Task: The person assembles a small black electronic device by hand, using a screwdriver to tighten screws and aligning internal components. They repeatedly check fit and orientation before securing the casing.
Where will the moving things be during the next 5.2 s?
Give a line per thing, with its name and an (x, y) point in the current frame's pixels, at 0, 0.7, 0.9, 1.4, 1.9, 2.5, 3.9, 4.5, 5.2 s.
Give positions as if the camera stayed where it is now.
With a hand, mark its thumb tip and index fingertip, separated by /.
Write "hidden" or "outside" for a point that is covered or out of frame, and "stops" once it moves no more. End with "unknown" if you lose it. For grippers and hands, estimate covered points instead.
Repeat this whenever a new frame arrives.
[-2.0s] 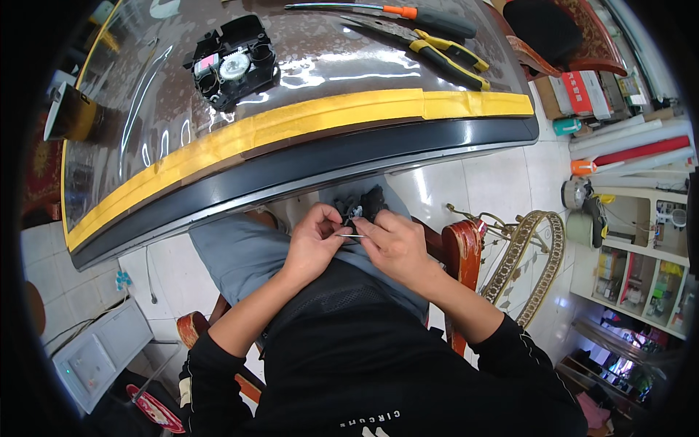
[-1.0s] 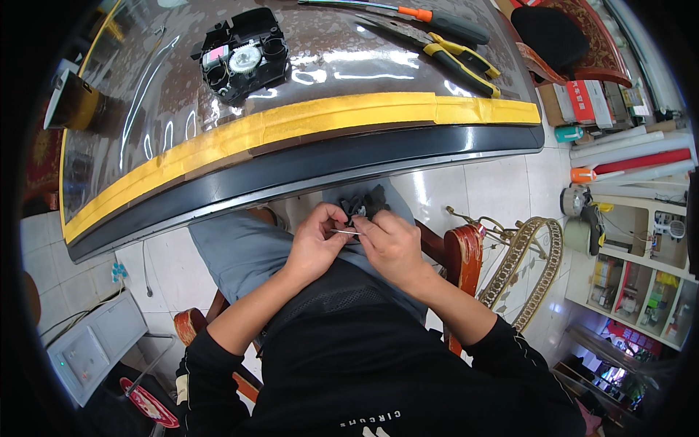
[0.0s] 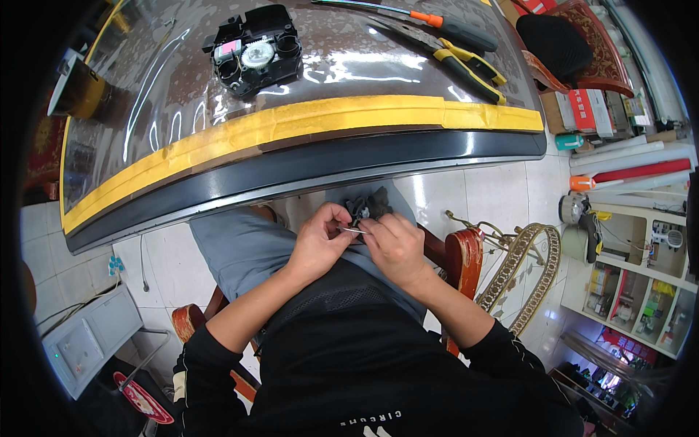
black latch mechanism with metal parts: (365, 209) (365, 209) (365, 209) (365, 209) (365, 209) (365, 209) (367, 204) (379, 236) (173, 133)
small green-handled screwdriver: (356, 231) (357, 233) (359, 234) (357, 227) (365, 228) (364, 232) (384, 211) (441, 254) (214, 183)
left hand: (351, 233)/(346, 221) (347, 229)/(346, 216) (345, 224)/(348, 212) (343, 216)/(345, 208) (345, 211)/(344, 205) (344, 211)/(343, 205) (354, 216)/(345, 208) (346, 241)/(334, 231) (148, 136)/(134, 138)
right hand: (366, 231)/(364, 222) (361, 234)/(363, 220) (359, 236)/(362, 218) (352, 233)/(354, 215) (354, 231)/(349, 210) (350, 232)/(351, 210) (368, 212)/(367, 214) (411, 246)/(410, 243) (231, 167)/(215, 161)

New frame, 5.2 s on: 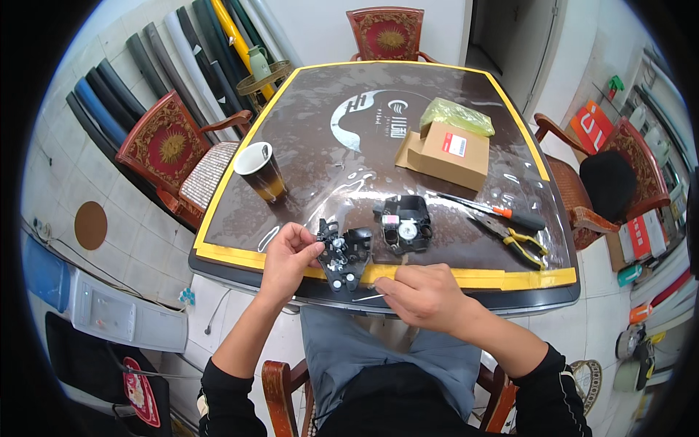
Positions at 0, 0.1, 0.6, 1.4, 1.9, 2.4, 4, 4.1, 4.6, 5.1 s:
black latch mechanism with metal parts: (342, 253) (336, 246) (329, 236) stops
small green-handled screwdriver: (376, 296) (368, 278) (340, 250) (340, 245) (339, 248) (338, 254) stops
left hand: (321, 246)/(310, 241) (315, 237)/(305, 233) (317, 263)/(317, 248) (310, 258)/(309, 247) (318, 262)/(319, 248) (320, 265)/(316, 253) (313, 274)/(318, 256) stops
right hand: (386, 291)/(381, 285) (368, 280)/(366, 276) (327, 254)/(326, 249) (336, 251)/(334, 244) (335, 254)/(334, 253) (334, 260)/(332, 253) (336, 260)/(334, 255) (336, 261)/(334, 256) (331, 259)/(332, 259) (331, 263)/(337, 265)

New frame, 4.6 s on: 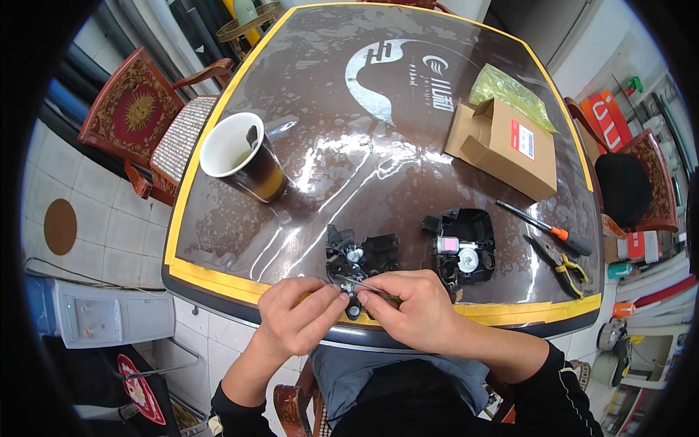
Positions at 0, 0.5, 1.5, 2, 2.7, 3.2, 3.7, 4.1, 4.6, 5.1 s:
small green-handled screwdriver: (369, 287) (369, 287) (367, 297) (366, 303) (362, 291) (367, 291) (355, 284) (358, 269) (378, 266) (375, 272)
left hand: (335, 309)/(344, 292) (341, 313)/(350, 298) (357, 324)/(348, 321) (349, 308)/(341, 301) (348, 298)/(343, 291) (337, 302)/(334, 293) (337, 298)/(333, 290) (340, 298)/(341, 288) stops
right hand: (362, 296)/(361, 291) (361, 301)/(366, 297) (370, 319)/(370, 317) (368, 304)/(365, 295) (365, 297)/(365, 291) (368, 292)/(365, 290) (361, 291)/(370, 294) (359, 287)/(368, 287) (370, 274)/(367, 268) (370, 281)/(365, 273)

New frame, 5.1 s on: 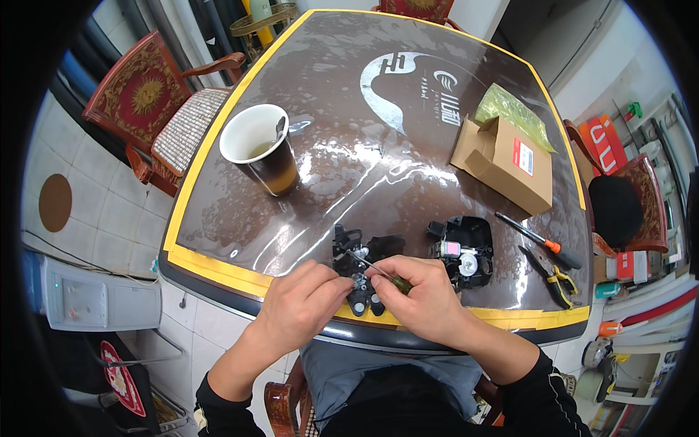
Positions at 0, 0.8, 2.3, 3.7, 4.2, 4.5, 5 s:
small green-handled screwdriver: (380, 271) (363, 287) (356, 288) (377, 282) (385, 271) stops
left hand: (343, 294)/(347, 283) (344, 292)/(343, 284) (333, 298)/(336, 289) stops
right hand: (376, 279)/(370, 271) (363, 292)/(363, 284) (358, 299)/(352, 283) (366, 284)/(362, 268) (376, 277)/(370, 263) stops

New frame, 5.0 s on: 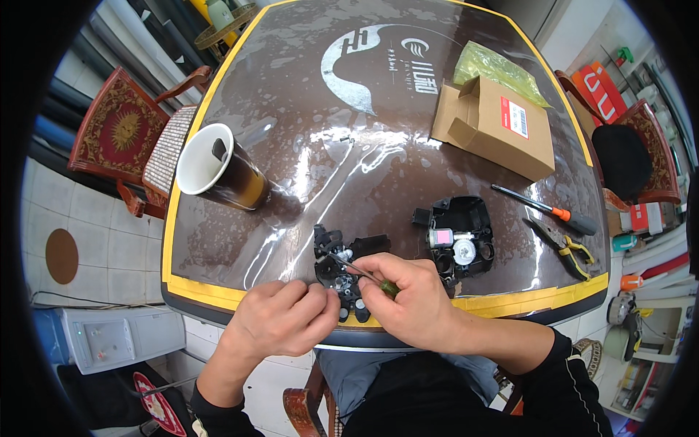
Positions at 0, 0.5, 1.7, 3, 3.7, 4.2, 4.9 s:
small green-handled screwdriver: (369, 275) (356, 296) (355, 296) (338, 302) (356, 297) (357, 292) (338, 318)
left hand: (319, 307)/(326, 296) (316, 312)/(323, 304) (312, 305)/(324, 296) (314, 299)/(314, 301) (324, 304)/(323, 293) (335, 306)/(327, 300) (309, 316)/(311, 303)
right hand: (363, 283)/(356, 268) (360, 312)/(363, 295) (357, 307)/(366, 300) (340, 302)/(351, 297) (351, 301)/(351, 290) (352, 299)/(351, 288) (338, 308)/(346, 299)

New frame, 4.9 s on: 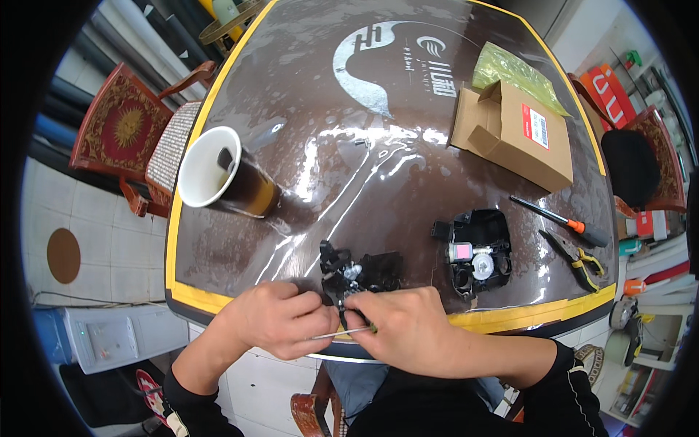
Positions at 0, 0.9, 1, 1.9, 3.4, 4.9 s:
black latch mechanism with metal parts: (355, 275) (355, 275) (355, 275) (355, 275) (362, 279) (441, 423)
small green-handled screwdriver: (352, 331) (347, 341) (347, 340) (345, 335) (361, 313) (477, 410)
left hand: (321, 328)/(323, 315) (321, 326)/(311, 320) (322, 327)/(312, 320) (313, 306)/(314, 303) (339, 275)/(331, 243) (419, 431)/(407, 365)
right hand: (352, 320)/(359, 312) (346, 332)/(357, 316) (346, 332)/(356, 316) (343, 322)/(354, 314) (356, 323)/(371, 298) (421, 434)/(458, 412)

